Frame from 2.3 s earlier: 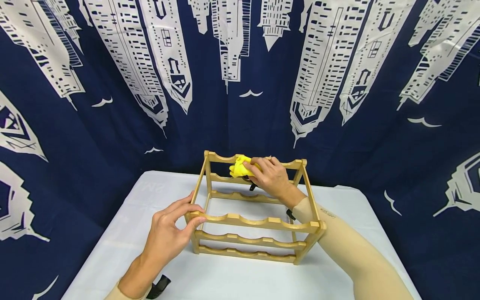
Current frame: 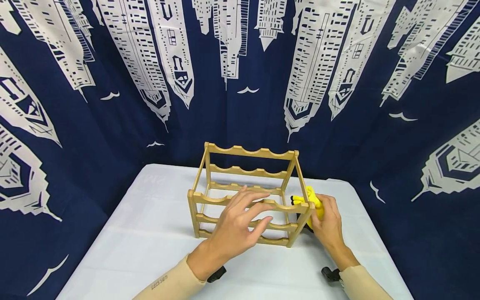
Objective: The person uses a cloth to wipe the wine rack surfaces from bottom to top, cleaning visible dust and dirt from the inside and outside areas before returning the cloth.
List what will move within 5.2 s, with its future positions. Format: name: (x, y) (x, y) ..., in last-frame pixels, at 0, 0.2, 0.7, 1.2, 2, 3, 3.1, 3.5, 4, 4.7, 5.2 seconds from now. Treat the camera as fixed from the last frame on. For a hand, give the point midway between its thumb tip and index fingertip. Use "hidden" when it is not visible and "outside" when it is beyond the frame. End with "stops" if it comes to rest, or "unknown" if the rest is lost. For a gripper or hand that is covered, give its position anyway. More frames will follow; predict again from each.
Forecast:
wooden wine rack: (248, 195) (248, 196) (248, 196) (243, 196) (235, 192) (236, 191) (236, 191) stops
yellow and black cloth: (311, 207) (316, 209) (325, 216) (322, 224) (309, 227) (263, 236) (260, 237) (256, 238) (252, 240) (250, 261) (250, 253)
left hand: (277, 213) (298, 210) (310, 206) (300, 209) (268, 210) (259, 211) stops
right hand: (319, 202) (326, 204) (336, 209) (333, 217) (321, 218) (271, 222) (269, 222) (262, 222) (255, 225) (256, 250) (257, 240)

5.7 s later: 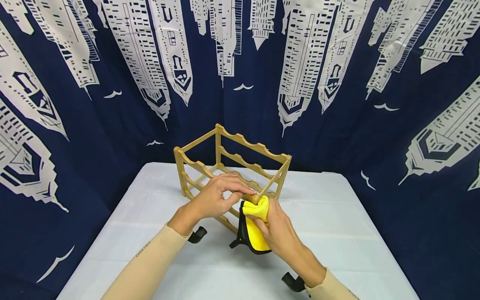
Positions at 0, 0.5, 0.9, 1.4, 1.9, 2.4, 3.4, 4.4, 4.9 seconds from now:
wooden wine rack: (233, 182) (233, 183) (234, 184) (244, 186) (255, 186) (262, 185) stops
yellow and black cloth: (254, 223) (286, 218) (294, 218) (287, 221) (279, 227) (257, 227) (240, 236) (261, 236) (243, 237)
left hand: (254, 194) (265, 200) (264, 203) (251, 207) (244, 205) (240, 199) (239, 196) stops
right hand: (261, 211) (291, 210) (301, 210) (292, 211) (284, 217) (259, 217) (242, 231) (265, 230) (246, 230)

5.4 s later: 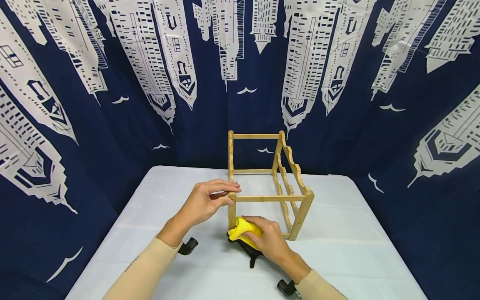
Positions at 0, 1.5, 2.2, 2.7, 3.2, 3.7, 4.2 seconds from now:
yellow and black cloth: (245, 234) (241, 244) (253, 212) (244, 204) (277, 205) (273, 204) (245, 205)
right hand: (248, 226) (245, 235) (264, 209) (248, 201) (284, 201) (277, 201) (252, 200)

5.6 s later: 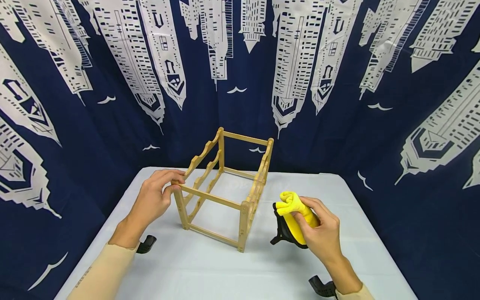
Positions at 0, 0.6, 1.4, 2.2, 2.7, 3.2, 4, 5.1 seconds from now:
wooden wine rack: (227, 186) (224, 185) (223, 186) (223, 186) (223, 187) (224, 187) (226, 189) (247, 187)
yellow and black cloth: (293, 219) (258, 229) (247, 241) (246, 259) (246, 239) (269, 228) (280, 226) (274, 225)
left hand: (188, 185) (248, 204) (249, 205) (248, 205) (248, 200) (256, 203) (242, 209) (219, 196)
right hand: (300, 206) (264, 217) (253, 231) (250, 249) (255, 226) (276, 219) (288, 218) (279, 216)

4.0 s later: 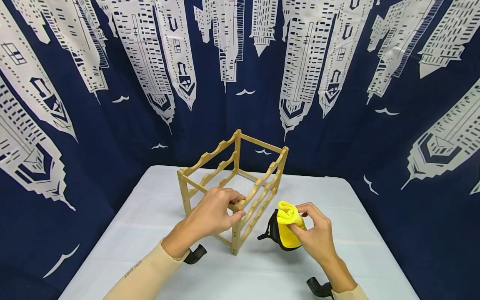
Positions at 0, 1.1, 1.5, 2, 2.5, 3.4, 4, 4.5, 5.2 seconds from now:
wooden wine rack: (234, 187) (255, 186) (268, 188) stops
yellow and black cloth: (287, 226) (280, 225) (256, 232) (229, 234) (221, 236) (233, 239) (251, 241) (267, 244) (292, 244)
left hand: (250, 208) (228, 194) (226, 191) stops
right hand: (294, 218) (285, 216) (263, 227) (235, 228) (226, 230) (238, 233) (256, 234) (273, 236) (300, 236)

